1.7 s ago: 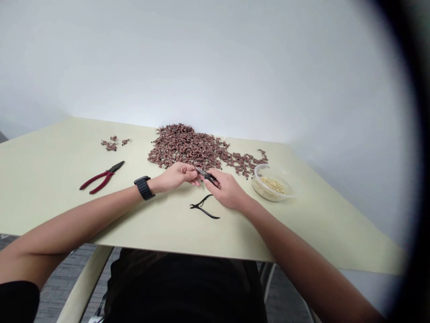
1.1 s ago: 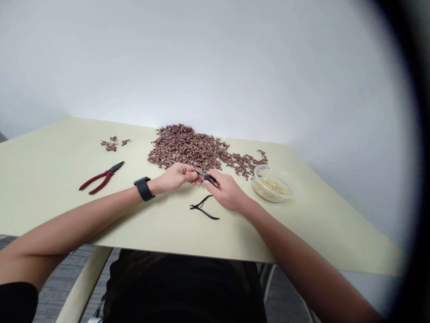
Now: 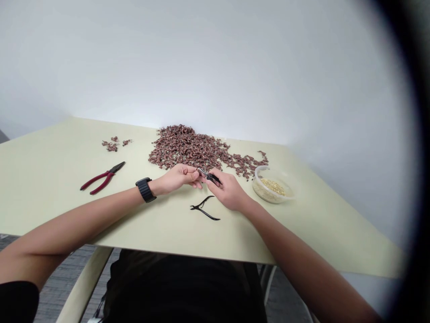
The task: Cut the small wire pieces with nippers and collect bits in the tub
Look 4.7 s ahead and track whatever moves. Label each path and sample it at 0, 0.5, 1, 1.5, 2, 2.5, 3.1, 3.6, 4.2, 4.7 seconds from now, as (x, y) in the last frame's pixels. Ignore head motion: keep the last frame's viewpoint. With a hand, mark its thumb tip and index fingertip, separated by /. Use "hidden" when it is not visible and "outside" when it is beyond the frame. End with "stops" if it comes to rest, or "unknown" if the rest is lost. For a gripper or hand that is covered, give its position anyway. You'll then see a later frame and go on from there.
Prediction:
left hand: (202, 175)/(205, 183) (201, 174)/(205, 181) (202, 173)/(202, 180) (202, 174)/(202, 181) (202, 173)/(203, 180) (201, 174)/(202, 180) (187, 171)/(200, 163) (201, 172)/(204, 176) (201, 172)/(202, 180) (202, 175)/(201, 184)
right hand: (207, 182)/(210, 183) (208, 182)/(211, 184) (206, 182)/(208, 187) (206, 183)/(210, 185) (206, 183)/(210, 185) (206, 183)/(210, 186) (209, 176)/(207, 189) (208, 180)/(211, 182) (208, 181)/(209, 182) (205, 184)/(201, 171)

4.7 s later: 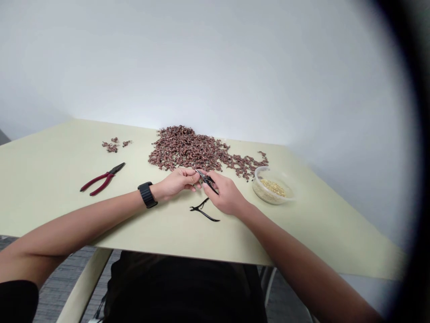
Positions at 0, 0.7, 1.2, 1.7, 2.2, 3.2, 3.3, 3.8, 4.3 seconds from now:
small black-handled pliers: (208, 181) (203, 177) (207, 184) (213, 175) (211, 178) (216, 174) (220, 176) (221, 179) (228, 179)
small reddish-brown beaded wire piece: (198, 174) (195, 169) (197, 170) (200, 172) (198, 172) hidden hidden (128, 143) (128, 143)
left hand: (202, 176)/(201, 185) (197, 171)/(199, 173) (190, 170)/(199, 162) (199, 173)/(193, 183) (201, 175)/(196, 185) (175, 155)/(171, 157) unknown
right hand: (205, 185)/(200, 172) (203, 180)/(205, 187) (204, 177)/(203, 186) (209, 178)/(212, 180) (207, 183)/(207, 182) (212, 177)/(216, 178) (217, 177)/(222, 177) (218, 179)/(227, 174) (249, 158)/(246, 164)

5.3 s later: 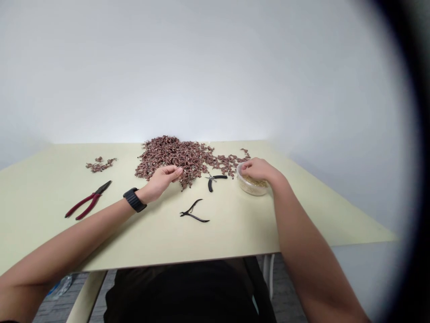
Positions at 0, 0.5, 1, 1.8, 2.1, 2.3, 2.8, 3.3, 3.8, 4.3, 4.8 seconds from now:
small reddish-brown beaded wire piece: (181, 170) (187, 193) (184, 202) (191, 182) stops
left hand: (183, 170)/(179, 179) (190, 189)/(186, 193) (184, 202)/(181, 203) (195, 185)/(194, 187) (196, 187)/(194, 185) (195, 186)/(192, 184) (193, 184)/(190, 181) (194, 188)/(190, 184) stops
right hand: (245, 174)/(245, 175) (245, 173)/(244, 172) (240, 158)/(242, 161) (199, 178)/(201, 181) (197, 178)/(199, 182) (196, 179)/(199, 182) (196, 180)/(198, 183) (195, 183)/(197, 185) stops

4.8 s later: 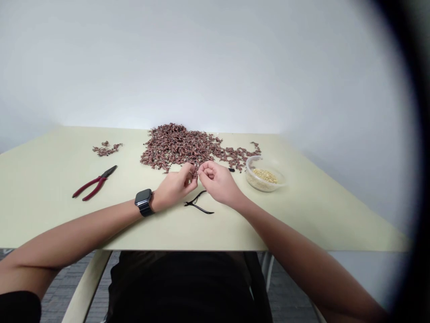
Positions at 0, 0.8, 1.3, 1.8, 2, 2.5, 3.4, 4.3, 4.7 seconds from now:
right hand: (200, 173)/(201, 175) (198, 171)/(199, 174) (198, 173)/(199, 175) (200, 167)/(201, 171) (202, 168)/(201, 166) (198, 170)/(201, 174) (204, 171)/(202, 172) (202, 170)/(202, 169) (199, 172)/(201, 175)

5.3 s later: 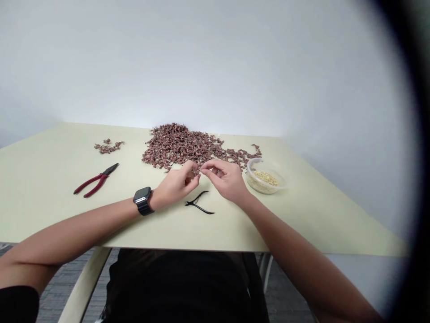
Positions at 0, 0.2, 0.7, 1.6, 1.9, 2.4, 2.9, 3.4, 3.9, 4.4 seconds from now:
left hand: (199, 179)/(198, 174) (199, 179)/(198, 175) (199, 178)/(199, 173) (202, 173)/(201, 180) (200, 172)/(200, 177) (200, 172)/(200, 178) (202, 170)/(199, 174) (201, 170)/(197, 173) (198, 170)/(198, 174) (196, 169)/(196, 172)
right hand: (204, 170)/(202, 171) (204, 172)/(203, 173) (208, 163)/(205, 173) (249, 149)/(248, 151) (257, 176)/(259, 175) (257, 166)/(257, 166) (208, 178)/(209, 180) (206, 176)/(206, 179) (204, 175)/(205, 177) (204, 175)/(203, 176)

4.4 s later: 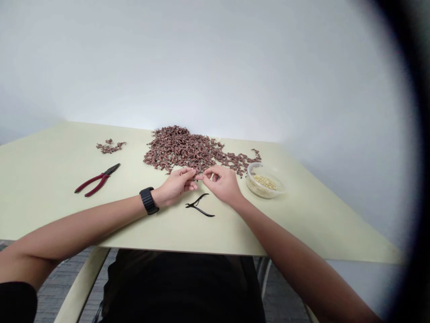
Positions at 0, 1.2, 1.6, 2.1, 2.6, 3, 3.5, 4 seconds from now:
small black-handled pliers: hidden hidden hidden hidden hidden hidden (220, 176) (220, 163)
left hand: (198, 171)/(197, 174) (204, 176)/(204, 183) (205, 177)/(203, 182) (203, 179)/(202, 185) (205, 177)/(205, 184) (205, 180)/(203, 184) (203, 175)/(200, 178) (202, 174)/(199, 177)
right hand: (205, 177)/(204, 177) (206, 174)/(204, 176) (206, 174)/(205, 177) (204, 175)/(206, 176) (205, 173)/(206, 175) (203, 172)/(204, 178) (213, 179)/(226, 186) (234, 153)/(234, 164)

